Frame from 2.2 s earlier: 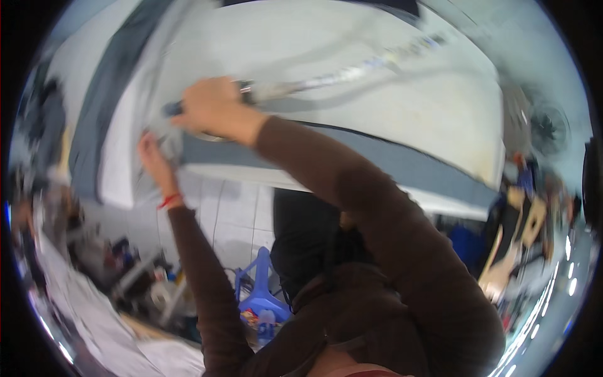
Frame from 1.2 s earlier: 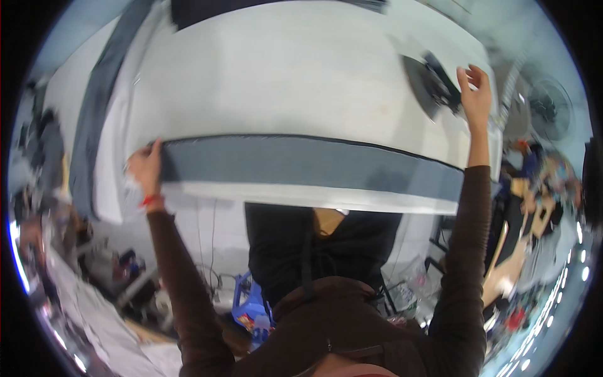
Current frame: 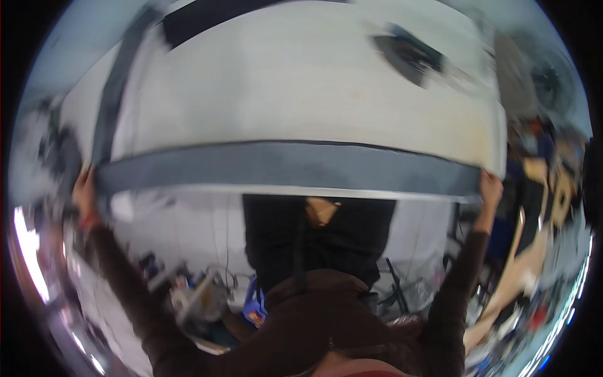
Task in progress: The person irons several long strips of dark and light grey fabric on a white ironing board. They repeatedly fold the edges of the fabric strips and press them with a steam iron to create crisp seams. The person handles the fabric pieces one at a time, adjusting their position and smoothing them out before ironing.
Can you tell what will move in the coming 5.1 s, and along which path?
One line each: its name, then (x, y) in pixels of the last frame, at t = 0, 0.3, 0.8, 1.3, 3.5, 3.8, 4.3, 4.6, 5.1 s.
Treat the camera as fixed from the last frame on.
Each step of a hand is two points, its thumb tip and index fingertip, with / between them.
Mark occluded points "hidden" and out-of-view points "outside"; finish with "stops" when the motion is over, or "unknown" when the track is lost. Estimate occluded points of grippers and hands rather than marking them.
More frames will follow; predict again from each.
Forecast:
navy and grey fabric strip: (292, 164) (261, 161) (294, 153) (290, 161) (318, 144) (317, 145) (313, 147) (339, 148) (317, 149)
left hand: (91, 168)/(89, 166) (95, 175)/(97, 176) (315, 175)/(315, 172) (320, 196)/(324, 178) (197, 161)/(193, 159) (197, 161)/(193, 157) (201, 153)/(197, 148) (317, 145)/(311, 136) (159, 193)/(153, 190)
right hand: (483, 167)/(487, 173) (493, 162)/(494, 170) (334, 171)/(337, 160) (329, 186)/(330, 172) (437, 121)/(435, 121) (440, 121)/(437, 121) (432, 121)/(433, 120) (431, 123)/(431, 120) (427, 122)/(428, 119)

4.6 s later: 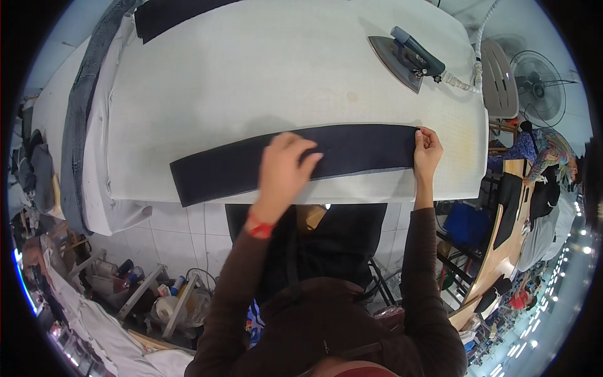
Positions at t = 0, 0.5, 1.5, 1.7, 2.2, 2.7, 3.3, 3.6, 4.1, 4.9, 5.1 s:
navy and grey fabric strip: (318, 151) (296, 152) outside outside outside stops
navy and grey fabric strip: (80, 99) (80, 99) (80, 99) (80, 99) (80, 99) (80, 99) (80, 99) (80, 99) (80, 99) (71, 137) (70, 138)
left hand: (311, 154)/(304, 144) (136, 208)/(128, 205) (103, 34)/(103, 37) (118, 11)/(109, 18) (148, 103)/(136, 94) (190, 181)/(181, 193) (197, 157)/(203, 151) (197, 163)/(202, 156) (116, 157)/(102, 172) (86, 138)/(83, 137) (82, 138)/(82, 137)
right hand: (417, 130)/(417, 127) (414, 130)/(414, 127) outside outside (270, 131)/(265, 105) (278, 117)/(274, 97) (320, 170)/(307, 151) (322, 166)/(303, 153) (231, 179)/(219, 139) unknown

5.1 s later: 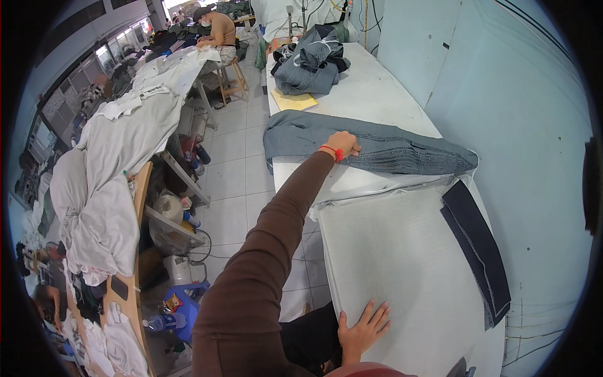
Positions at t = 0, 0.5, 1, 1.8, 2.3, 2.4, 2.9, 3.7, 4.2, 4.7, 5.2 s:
navy and grey fabric strip: (359, 138) (357, 134) (358, 241) outside (360, 317) (365, 310) (372, 336) (360, 362) (382, 358) stops
left hand: (358, 152)/(357, 149) (355, 148)/(356, 147) (359, 263)/(367, 258) (342, 370)/(352, 360) (337, 251)/(342, 236) (334, 240)/(337, 224) (341, 248)/(322, 238) (342, 249)/(335, 237) (358, 230)/(358, 220) (377, 335)/(394, 323) (384, 325)/(396, 311)
right hand: (344, 315)/(374, 303) (344, 313)/(373, 301) (384, 307)/(388, 295) outside outside outside outside outside outside outside outside

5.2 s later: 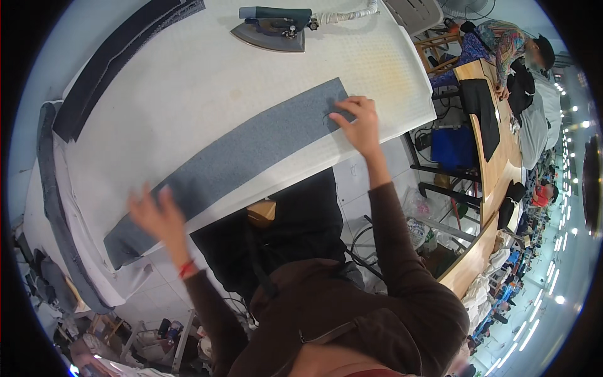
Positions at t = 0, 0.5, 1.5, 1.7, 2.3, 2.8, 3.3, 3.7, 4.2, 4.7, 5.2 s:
steam iron: (273, 29) (273, 29) (273, 29) (273, 29) (273, 29) (273, 29) (273, 29) (273, 29) (273, 29) (278, 36) (350, 73)
left hand: (165, 189)/(146, 182) (246, 141)/(226, 119) (262, 117)/(255, 110) (275, 110)/(269, 106) (288, 110)/(294, 101) (292, 116)/(295, 107) (326, 123)/(314, 98) (336, 121)/(320, 94) (340, 116)/(324, 91) stops
right hand: (342, 113)/(347, 104) (394, 127)/(401, 124) (330, 82)/(325, 75) (332, 85)/(330, 80) (338, 88)/(330, 84) (340, 96)/(333, 89) (342, 113)/(333, 92) (341, 115)/(336, 90) (340, 69)/(331, 51) (256, 26)/(279, 23) (340, 54)/(360, 62)

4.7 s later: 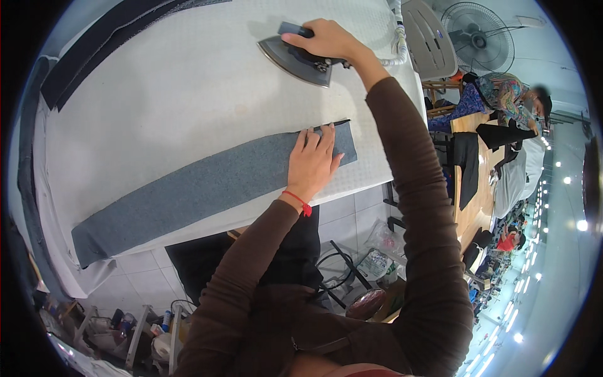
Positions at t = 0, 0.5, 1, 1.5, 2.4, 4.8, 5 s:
steam iron: (300, 55) (360, 112) (348, 122) (340, 126) (323, 131) (287, 135) (285, 135)
navy and grey fabric strip: (217, 182) (218, 182) (223, 179) (231, 187) (199, 187) (175, 199) (176, 201)
left hand: (340, 153)/(331, 125) (339, 153)/(332, 128) (299, 144)/(303, 130) (277, 146)/(286, 138) (262, 145)/(265, 138) (230, 158)/(231, 151) (229, 158)/(228, 152)
right hand: (282, 38)/(303, 40) (357, 92)/(372, 102) (346, 110)/(362, 112) (337, 115)/(357, 118) (319, 123)/(340, 121) (276, 128)/(305, 118) (274, 131)/(304, 120)

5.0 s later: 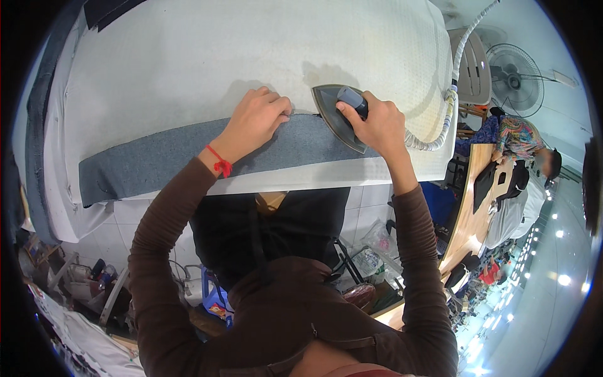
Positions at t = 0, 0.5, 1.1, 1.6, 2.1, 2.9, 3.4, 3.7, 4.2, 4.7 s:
steam iron: (341, 113) (340, 113) (339, 112) (321, 109) (391, 97) (317, 106) (318, 107) (317, 107) (310, 107) (292, 108)
navy and grey fabric strip: (215, 149) (213, 149) (213, 147) (215, 147) (252, 144) (242, 147) (228, 148) stops
left hand: (283, 120)/(285, 113) (278, 120)/(283, 113) (276, 124)/(281, 118) (271, 126)/(277, 118) (277, 129)/(287, 118) (268, 123)/(271, 113) (257, 119)/(258, 112) (251, 128)/(257, 121) (247, 131)/(257, 120) (238, 129)/(248, 117)
right hand: (337, 106)/(361, 104) (336, 107)/(360, 106) (334, 104)/(359, 104) (318, 96)/(347, 97) (394, 79)/(406, 93) (313, 99)/(339, 99) (314, 101)/(339, 99) (313, 102)/(339, 98) (300, 100)/(329, 97) (282, 101)/(316, 97)

